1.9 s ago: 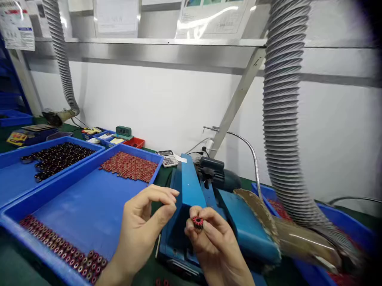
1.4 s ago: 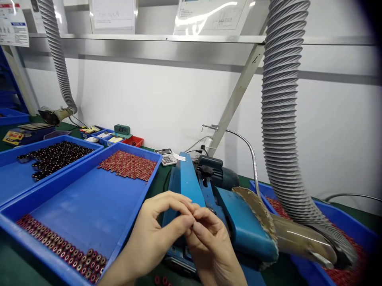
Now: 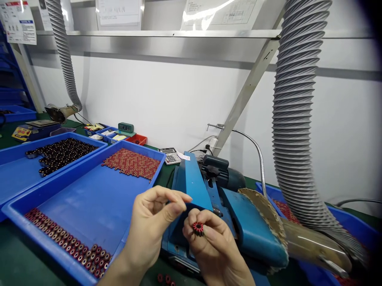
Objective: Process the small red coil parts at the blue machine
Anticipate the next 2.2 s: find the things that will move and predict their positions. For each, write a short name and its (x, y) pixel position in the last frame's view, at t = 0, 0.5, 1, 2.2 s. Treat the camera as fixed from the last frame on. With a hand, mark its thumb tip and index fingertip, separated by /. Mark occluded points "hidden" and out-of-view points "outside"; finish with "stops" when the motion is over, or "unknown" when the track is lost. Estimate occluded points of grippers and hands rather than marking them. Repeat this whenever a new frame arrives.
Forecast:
small red wire-wound ring coil: (198, 229) (192, 226) (200, 219) (205, 222)
left hand: (183, 199)/(181, 204) (192, 198)/(193, 207) (197, 211)/(198, 217) (181, 203)/(190, 208)
right hand: (201, 224)/(199, 224) (194, 223)/(200, 225) (202, 216)/(206, 219) (208, 220)/(211, 220)

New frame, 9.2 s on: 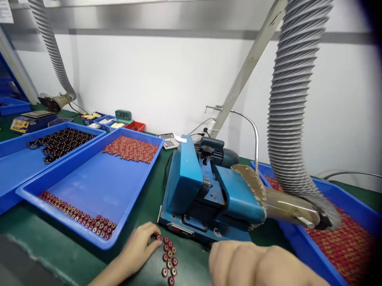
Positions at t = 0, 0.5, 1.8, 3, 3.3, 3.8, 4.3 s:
small red wire-wound ring coil: (158, 238) (219, 205) (207, 213) (210, 219) (210, 222) (208, 215) (211, 222)
left hand: (160, 245)/(163, 242) (233, 207)/(227, 200) (214, 213)/(208, 212) (217, 225)/(214, 223) (211, 228)/(208, 221) (209, 213)/(205, 214) (216, 221)/(209, 223)
right hand: (222, 249)/(194, 223) (228, 206)/(209, 191) (232, 188)/(224, 203) (213, 217)/(192, 193) (218, 222)/(205, 213) (238, 191)/(229, 206) (247, 193)/(234, 208)

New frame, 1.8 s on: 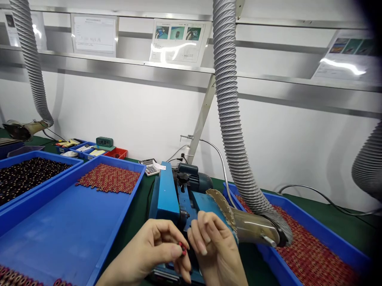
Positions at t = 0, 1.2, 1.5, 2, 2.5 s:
small red wire-wound ring coil: (182, 249) (183, 256) (183, 260) (182, 252) (185, 260)
left hand: (186, 248)/(184, 248) (188, 262)/(189, 261) (184, 267)/(184, 260) (181, 249)/(180, 251) (187, 257)/(185, 261)
right hand: (199, 218)/(196, 236) (185, 253)/(167, 229) (188, 258)/(178, 250) (202, 221)/(199, 238) (209, 223)/(203, 239)

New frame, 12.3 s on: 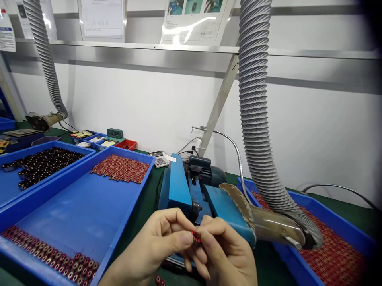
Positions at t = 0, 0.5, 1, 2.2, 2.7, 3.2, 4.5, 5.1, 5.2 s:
small red wire-wound ring coil: (196, 238) (195, 238) (188, 236) (177, 236) (179, 241) (180, 243) (180, 252) (180, 240) (182, 246)
left hand: (197, 234)/(194, 239) (199, 238)/(200, 236) (196, 244)/(191, 240) (188, 232)/(193, 244) (190, 233)/(193, 245) (184, 229)/(194, 243) (182, 229)/(193, 242) (183, 231)/(190, 247) (182, 229)/(192, 244)

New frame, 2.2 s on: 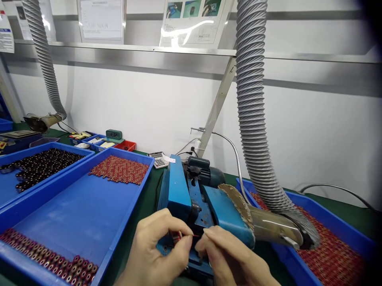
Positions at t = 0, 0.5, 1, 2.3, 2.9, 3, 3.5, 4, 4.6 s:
small red wire-wound ring coil: (177, 238) (179, 243) (180, 245) (180, 254) (180, 241) (182, 248) (178, 242) (177, 242) hidden
left hand: (187, 234)/(193, 245) (190, 234)/(193, 247) (184, 230)/(194, 244) (182, 230)/(193, 244) (183, 233)/(190, 249) (182, 231)/(192, 246) (180, 232)/(189, 249) (179, 228)/(190, 244) (182, 233)/(193, 242)

